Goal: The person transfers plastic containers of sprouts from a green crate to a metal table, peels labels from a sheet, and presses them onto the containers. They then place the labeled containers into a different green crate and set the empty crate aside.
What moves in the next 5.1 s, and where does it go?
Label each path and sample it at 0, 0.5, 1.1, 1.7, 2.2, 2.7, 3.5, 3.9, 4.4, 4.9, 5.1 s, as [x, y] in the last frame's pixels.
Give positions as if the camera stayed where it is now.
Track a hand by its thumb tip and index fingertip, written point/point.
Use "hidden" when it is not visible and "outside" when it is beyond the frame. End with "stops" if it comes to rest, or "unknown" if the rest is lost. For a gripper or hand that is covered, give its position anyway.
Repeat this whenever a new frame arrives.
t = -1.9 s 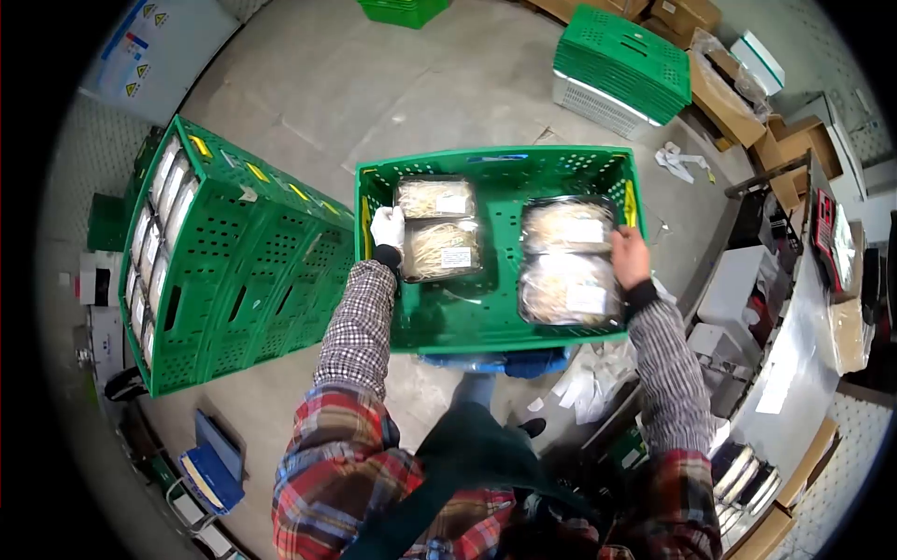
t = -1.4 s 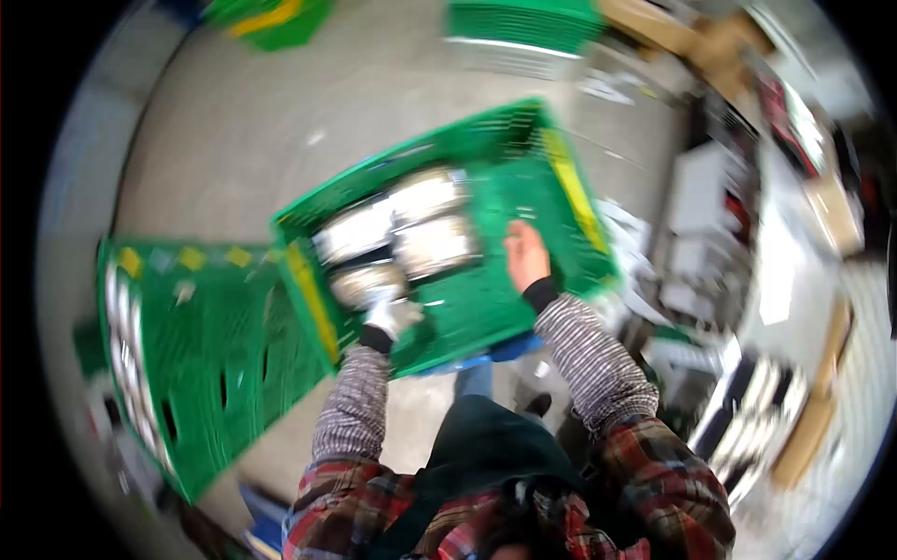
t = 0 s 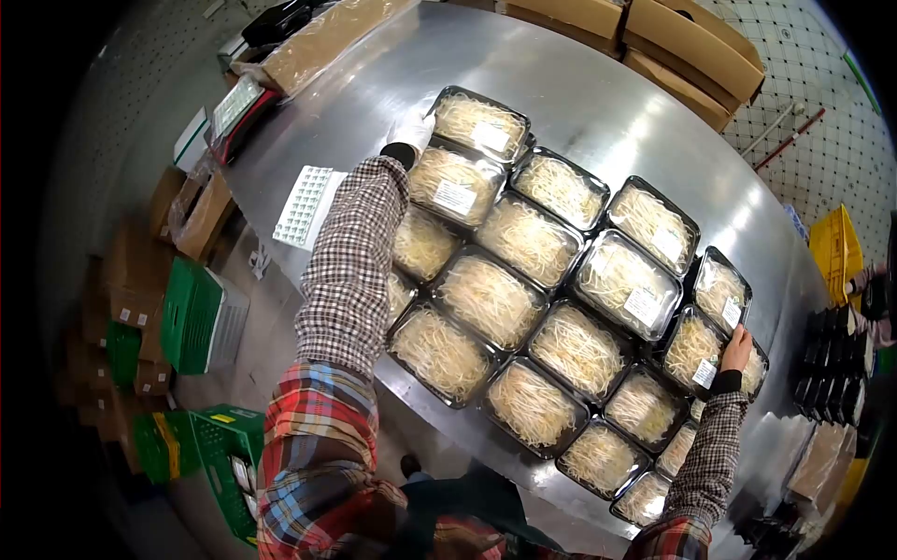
plastic container of sprouts: [479, 123] [195, 424] [234, 545] [243, 529] [278, 527] [284, 518] stops
plastic container of sprouts: [451, 182] [240, 461] [261, 554] [270, 501] [278, 481] stops
plastic container of sprouts: [720, 291] [703, 336] [226, 432] stops
plastic container of sprouts: [694, 350] [671, 418] [253, 442] stops
plastic container of sprouts: [653, 224] [653, 224] [653, 224] [653, 224] [653, 224] [653, 224] [590, 176] [236, 377] [267, 438] stops
plastic container of sprouts: [628, 284] [628, 284] [628, 284] [628, 284] [628, 284] [628, 284] [602, 249] [249, 431] [237, 456] [240, 525] [240, 525]
strip of white labels: hidden hidden hidden hidden hidden hidden [281, 335] [264, 496] [271, 533] [237, 522] [222, 508]
left hand: [434, 117]/[424, 121] [204, 429]/[200, 429] outside [253, 546]/[257, 547] [284, 539]/[282, 541] [251, 458]/[245, 450] [276, 338]/[281, 335] [257, 493]/[263, 487] [266, 531]/[268, 526] [234, 522]/[234, 518] [221, 506]/[222, 502]
right hand: [741, 325]/[738, 330] [739, 371]/[756, 354] [208, 432]/[206, 425] [249, 489]/[263, 488] [242, 486]/[235, 478] [613, 296]/[621, 290] [609, 168]/[626, 167] [211, 383]/[213, 374] [221, 439]/[226, 432] [203, 490]/[210, 487] [210, 502]/[213, 497]

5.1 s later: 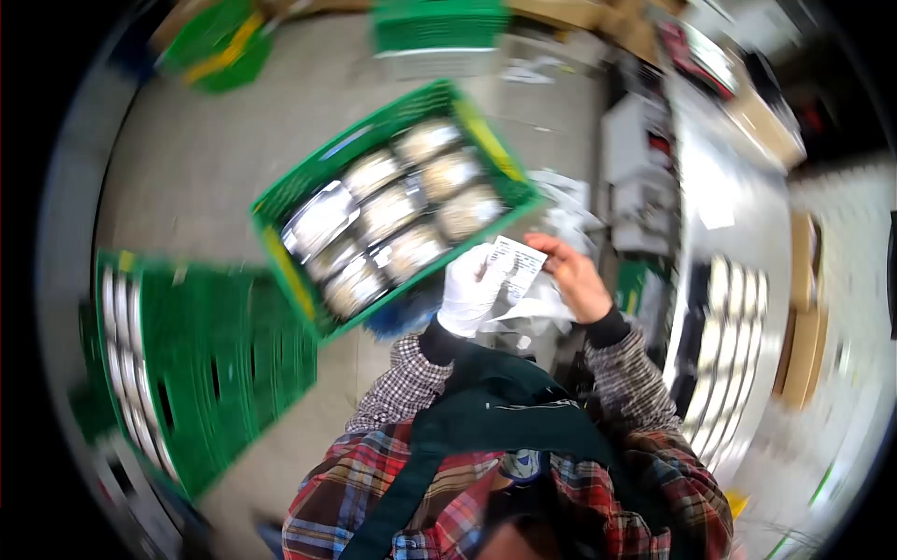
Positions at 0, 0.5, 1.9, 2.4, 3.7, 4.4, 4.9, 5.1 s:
strip of white labels: [513, 269] [635, 551] [698, 546] [693, 520] [695, 506] [691, 513] [702, 500] [700, 496]
left hand: [505, 260]/[509, 257] [643, 549]/[643, 545] [700, 543]/[710, 536] [701, 517]/[701, 508] [700, 502]/[704, 497] [695, 515]/[694, 510] [709, 496]/[708, 493] [707, 490]/[709, 485]
right hand: [549, 259]/[531, 247] [655, 559]/[651, 556] [662, 538]/[654, 544] [682, 509]/[681, 499] [673, 520]/[668, 522] [692, 518]/[690, 515] [698, 500]/[699, 505] [701, 504]/[709, 507]

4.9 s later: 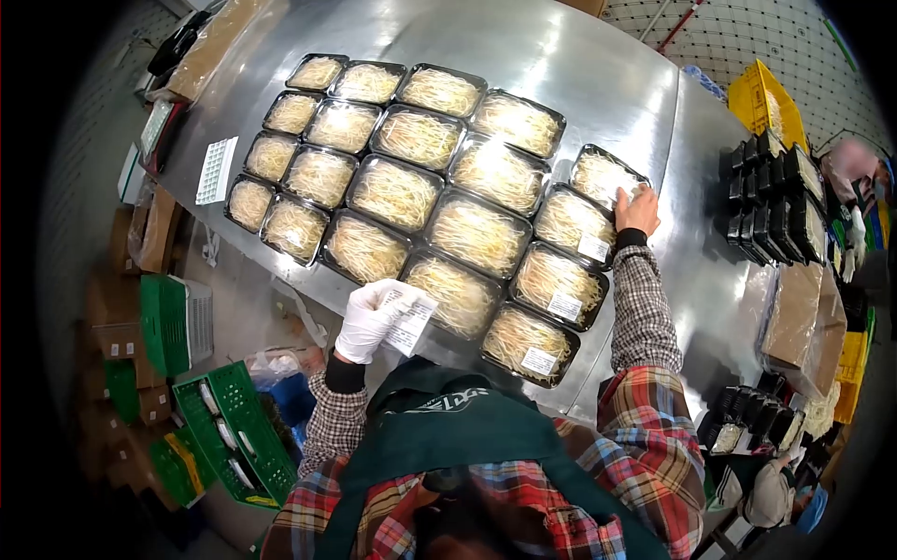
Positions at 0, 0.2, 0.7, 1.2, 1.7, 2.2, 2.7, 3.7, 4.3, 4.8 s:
strip of white labels: [409, 322] [400, 322] [418, 341] [325, 366] [353, 359] [320, 342] [359, 320] [382, 267] [351, 268] [357, 292]
left hand: [413, 299]/[417, 293] [399, 300]/[402, 286] [421, 325]/[422, 324] [325, 352]/[335, 330] [356, 353]/[353, 349] [323, 328]/[334, 312] [373, 299]/[373, 302] [383, 244]/[384, 251] [354, 248]/[360, 232] [358, 284]/[360, 283]
right hand: [623, 191]/[641, 187] [612, 202]/[630, 183] [436, 339]/[435, 326] [443, 304]/[457, 305] [365, 362]/[368, 355] [480, 250]/[494, 239] [482, 230]/[483, 230] [444, 225]/[447, 220] [520, 126]/[536, 124] [387, 278]/[388, 277]

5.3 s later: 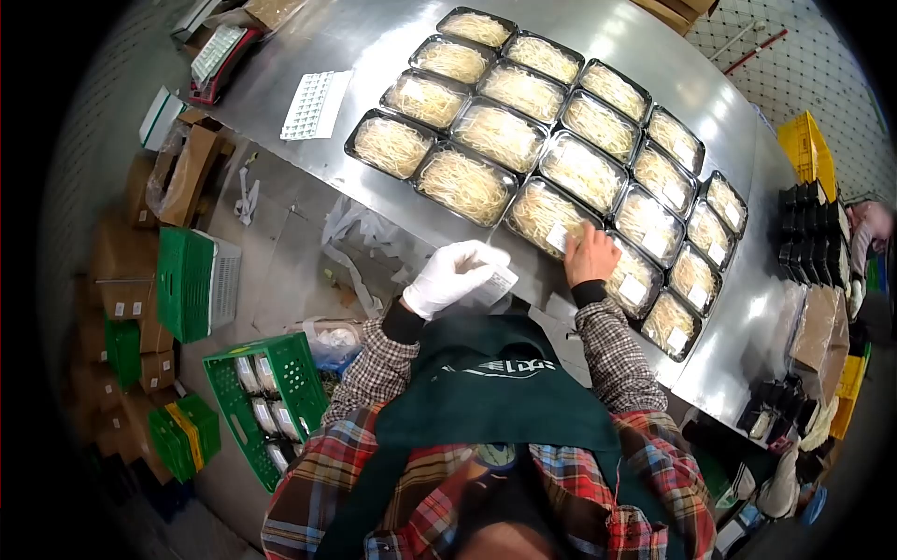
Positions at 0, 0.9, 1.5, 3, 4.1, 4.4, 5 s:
strip of white labels: [489, 286] [513, 244] [529, 200] [505, 227] [419, 232] [405, 194] [462, 163]
left hand: [493, 269]/[504, 257] [511, 225]/[517, 222] [535, 182]/[537, 168] [514, 215]/[511, 215] [426, 217]/[421, 215] [405, 178]/[415, 166] [459, 152]/[461, 147]
right hand: [572, 236]/[587, 225] [604, 190]/[616, 186] [612, 134]/[624, 134] [535, 204]/[535, 209] [513, 141]/[516, 147] [516, 140]/[532, 132] [503, 117]/[502, 115]

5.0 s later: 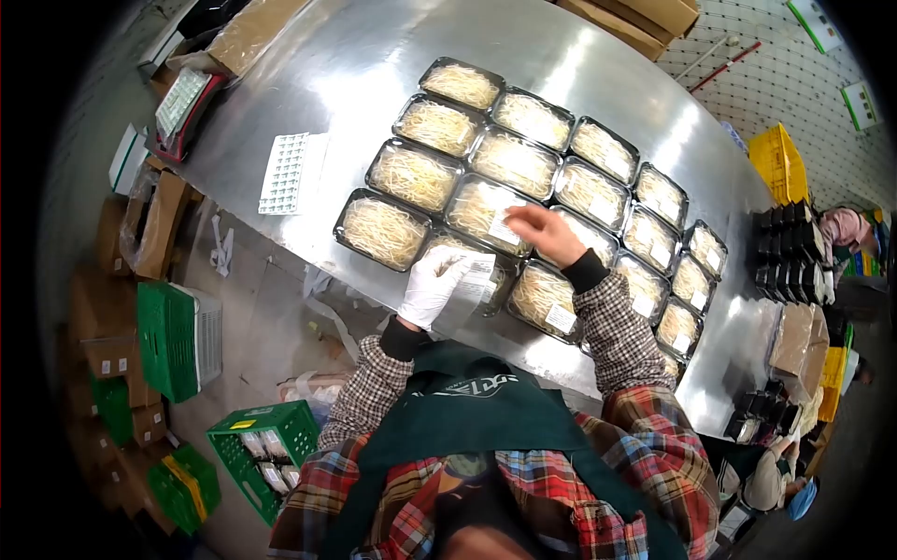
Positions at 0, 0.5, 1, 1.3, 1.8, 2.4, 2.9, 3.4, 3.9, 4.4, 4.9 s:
strip of white labels: [472, 277] [482, 283] [501, 252] [515, 276] [399, 278] [446, 286] [461, 313] [396, 342] [304, 318] [319, 301] [347, 306]
white printed label: hidden hidden hidden hidden hidden hidden hidden [509, 315] [408, 253] [388, 246] [388, 246]
left hand: [469, 267]/[470, 259] [478, 263]/[481, 261] [492, 229]/[488, 236] [526, 254]/[521, 257] [394, 256]/[397, 238] [448, 258]/[454, 253] [473, 291]/[475, 293] [407, 332]/[417, 334] [303, 306]/[312, 296] [318, 284]/[326, 283] [349, 286]/[353, 288]
right hand: [512, 226]/[507, 216] [550, 169]/[552, 176] [511, 248]/[507, 241] [544, 252]/[544, 247] [576, 136]/[578, 144] [533, 187]/[535, 185] [492, 316]/[492, 314] [528, 343]/[527, 337] [412, 255]/[422, 260] [398, 251]/[406, 239] [423, 203]/[431, 209]

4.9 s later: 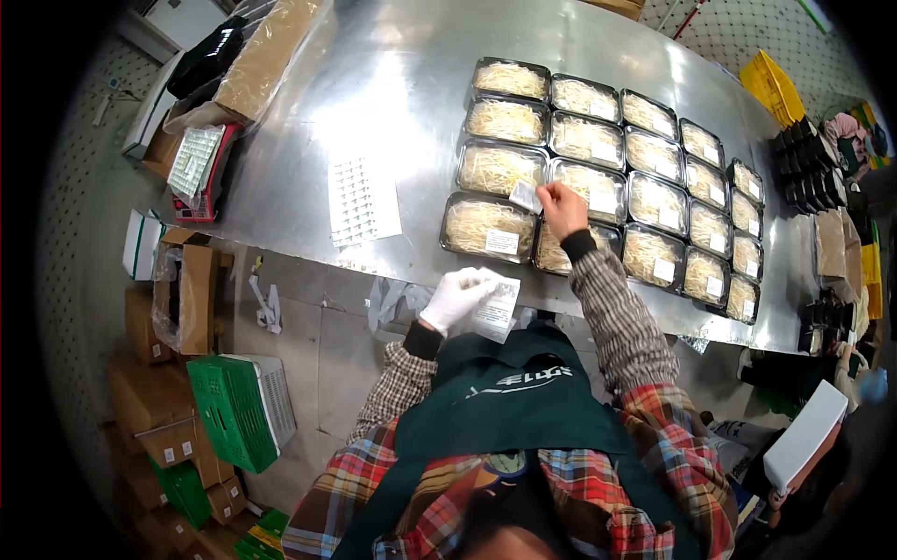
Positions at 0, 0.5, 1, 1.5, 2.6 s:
strip of white labels: [495, 305] [492, 299] [547, 301] [500, 319] [513, 286]
white printed label: [526, 196] [516, 180] stops
left hand: [493, 285]/[495, 286] [479, 279]/[483, 268] [544, 273]/[543, 280] [495, 309]/[499, 307] [510, 269]/[510, 273]
right hand: [540, 189]/[544, 194] [543, 191]/[548, 179] [567, 294]/[567, 290] [605, 220]/[602, 222] [564, 254]/[564, 251]

